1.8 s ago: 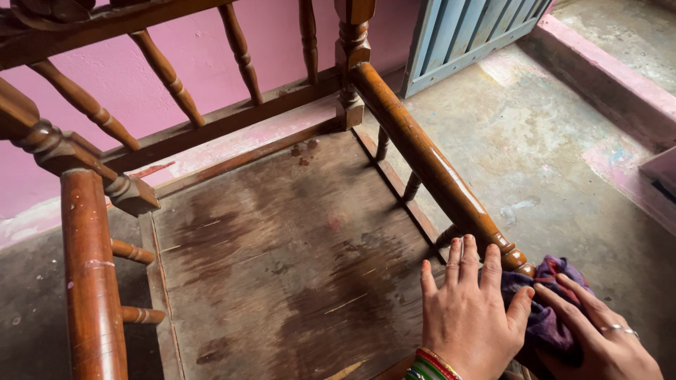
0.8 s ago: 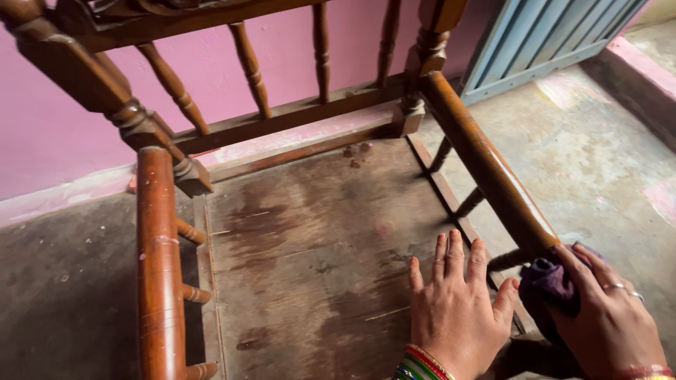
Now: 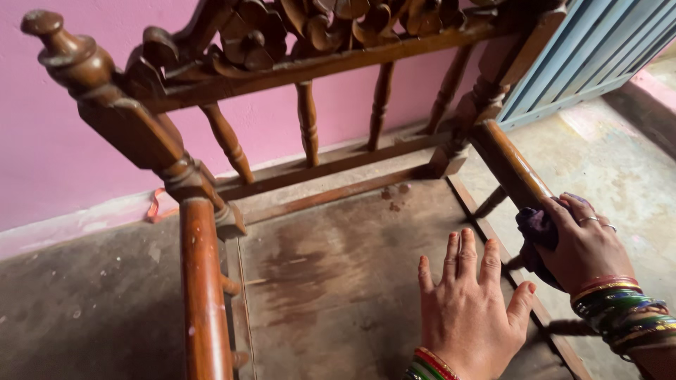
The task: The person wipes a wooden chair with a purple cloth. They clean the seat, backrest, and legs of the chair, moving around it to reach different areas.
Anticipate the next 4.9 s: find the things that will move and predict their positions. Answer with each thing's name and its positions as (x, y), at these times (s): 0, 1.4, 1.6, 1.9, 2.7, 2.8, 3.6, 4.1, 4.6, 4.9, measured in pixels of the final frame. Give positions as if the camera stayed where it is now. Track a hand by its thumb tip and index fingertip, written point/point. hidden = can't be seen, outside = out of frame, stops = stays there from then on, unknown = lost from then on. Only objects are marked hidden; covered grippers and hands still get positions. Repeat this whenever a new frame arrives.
purple cloth: (541, 232) (450, 46) (410, 29) (405, 37) (347, 96) (342, 79) (301, 53) (314, 101) (311, 125) (314, 144)
left hand: (531, 281)/(486, 235) (403, 124)/(365, 101) (387, 124)/(351, 102) (374, 121)/(339, 98) (357, 127)/(316, 101) (350, 123)/(308, 85) (300, 105)/(241, 66) (303, 144)/(260, 115) (311, 168)/(274, 142) (316, 173)/(283, 147)
right hand: (534, 243)/(547, 196) (439, 54)/(497, 27) (396, 38)/outside (361, 65)/(393, 20) (333, 143)/(325, 111) (328, 122)/(321, 89) (258, 118)/(244, 78) (289, 141)/(272, 115) (289, 155)/(276, 128) (295, 169)/(284, 144)

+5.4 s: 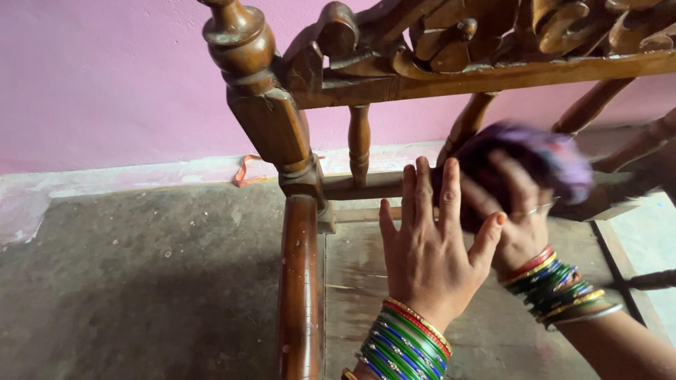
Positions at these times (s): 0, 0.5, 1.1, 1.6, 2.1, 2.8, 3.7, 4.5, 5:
purple cloth: (518, 167) (534, 146) (536, 189) (606, 175) (574, 177) (625, 188) (636, 174) outside (640, 164)
left hand: (498, 217)/(448, 159) (513, 234)/(460, 174) (563, 258)/(506, 198) (628, 251)/(563, 185) (636, 255)/(573, 192) (670, 242)/(600, 184) outside/(632, 171) outside/(656, 160) outside/(652, 180)
right hand: (469, 215)/(464, 179) (493, 169)/(488, 129) (533, 242)/(517, 196) (607, 211)/(610, 153) (549, 199)/(560, 154) (610, 233)/(594, 185) (609, 219)/(601, 174) (637, 156)/outside (622, 190)/(664, 141)

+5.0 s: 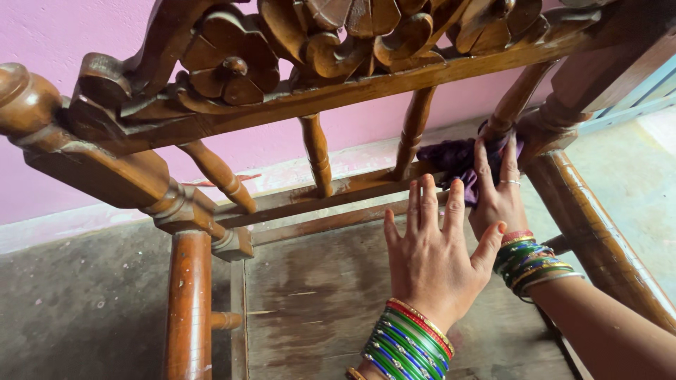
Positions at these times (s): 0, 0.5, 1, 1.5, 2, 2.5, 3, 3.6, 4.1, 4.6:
purple cloth: (470, 160) (490, 173) (506, 153) (486, 173) (496, 198) (480, 253) (469, 249) (462, 250) (430, 241) (412, 236)
left hand: (500, 226)/(453, 179) (503, 231)/(456, 187) (504, 238)/(458, 196) (505, 242)/(459, 203) (499, 265)/(453, 223) (485, 305)/(447, 262) (460, 288)/(430, 254) (427, 279)/(403, 250) (410, 276)/(386, 246) (394, 268)/(370, 241)
right hand: (466, 184)/(478, 139) (503, 195)/(529, 136) (499, 159)/(522, 123) (502, 194)/(502, 146) (505, 247)/(499, 191) (493, 294)/(490, 251) (438, 274)/(465, 229) (428, 257)/(457, 227) (398, 261)/(404, 232) (394, 270)/(391, 239)

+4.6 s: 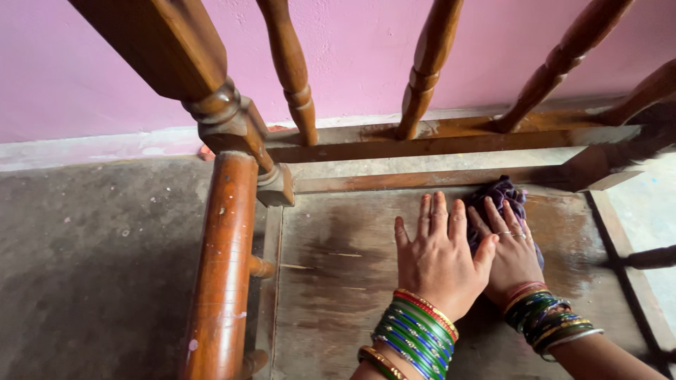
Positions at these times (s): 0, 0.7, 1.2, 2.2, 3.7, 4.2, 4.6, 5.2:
purple cloth: (501, 206) (524, 171) (518, 173) (434, 177) (340, 193) (309, 185) (337, 186) (461, 177)
left hand: (493, 237)/(455, 199) (497, 225)/(459, 189) (496, 220)/(459, 186) (473, 210)/(439, 165) (368, 225)/(336, 184) (354, 226)/(324, 192) (351, 229)/(318, 185) (407, 246)/(376, 204)
right hand: (469, 247)/(471, 206) (503, 168)/(537, 144) (500, 176)/(533, 155) (409, 207)/(427, 165) (334, 218)/(343, 189) (321, 216)/(327, 187) (324, 215)/(327, 184) (448, 194)/(453, 166)

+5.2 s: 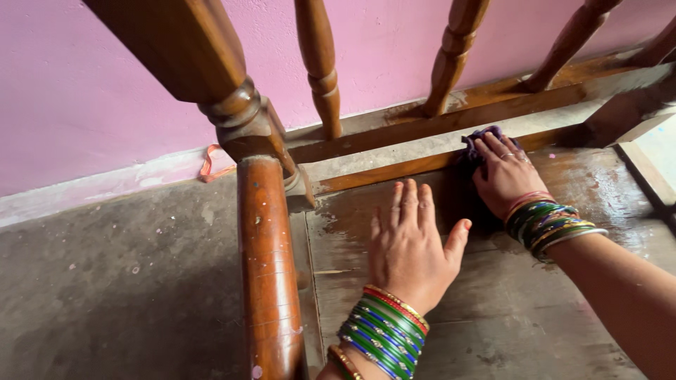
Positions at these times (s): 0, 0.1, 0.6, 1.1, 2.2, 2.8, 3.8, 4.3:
purple cloth: (488, 148) (498, 145) (524, 138) (567, 133) (601, 155) (647, 160) (642, 171) (659, 200)
left hand: (466, 220)/(420, 183) (486, 219)/(439, 182) (568, 183)/(523, 148) (616, 174)/(572, 139) (664, 198)/(614, 160) outside/(636, 174) outside/(644, 164) outside/(652, 183)
right hand: (478, 168)/(477, 139) (490, 166)/(491, 136) (514, 159)/(521, 129) (552, 157)/(560, 127) (588, 175)/(607, 145) (635, 175)/(669, 155) (615, 179)/(664, 154) (629, 215)/(673, 184)

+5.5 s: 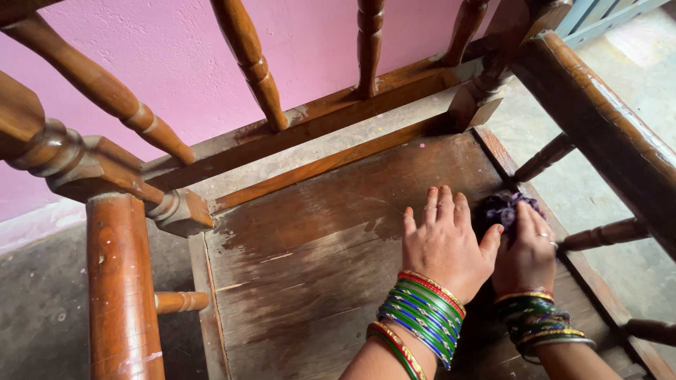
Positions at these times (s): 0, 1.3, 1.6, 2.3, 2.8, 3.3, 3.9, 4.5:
purple cloth: (507, 213) (524, 214) (524, 227) (532, 249) (535, 268) (544, 285) (582, 291) (557, 271)
left hand: (498, 226)/(456, 191) (520, 240)/(472, 201) (526, 251)/(477, 208) (546, 279)/(505, 232) (528, 304)/(505, 260) (529, 321)/(504, 272) (517, 319)/(509, 273) (529, 321)/(512, 275)
right hand: (503, 230)/(524, 204) (498, 231)/(547, 207) (498, 248)/(530, 225) (509, 280)/(547, 239) (523, 301)/(556, 259) (527, 313)/(563, 276) (589, 308)/(615, 287) (549, 288)/(594, 263)

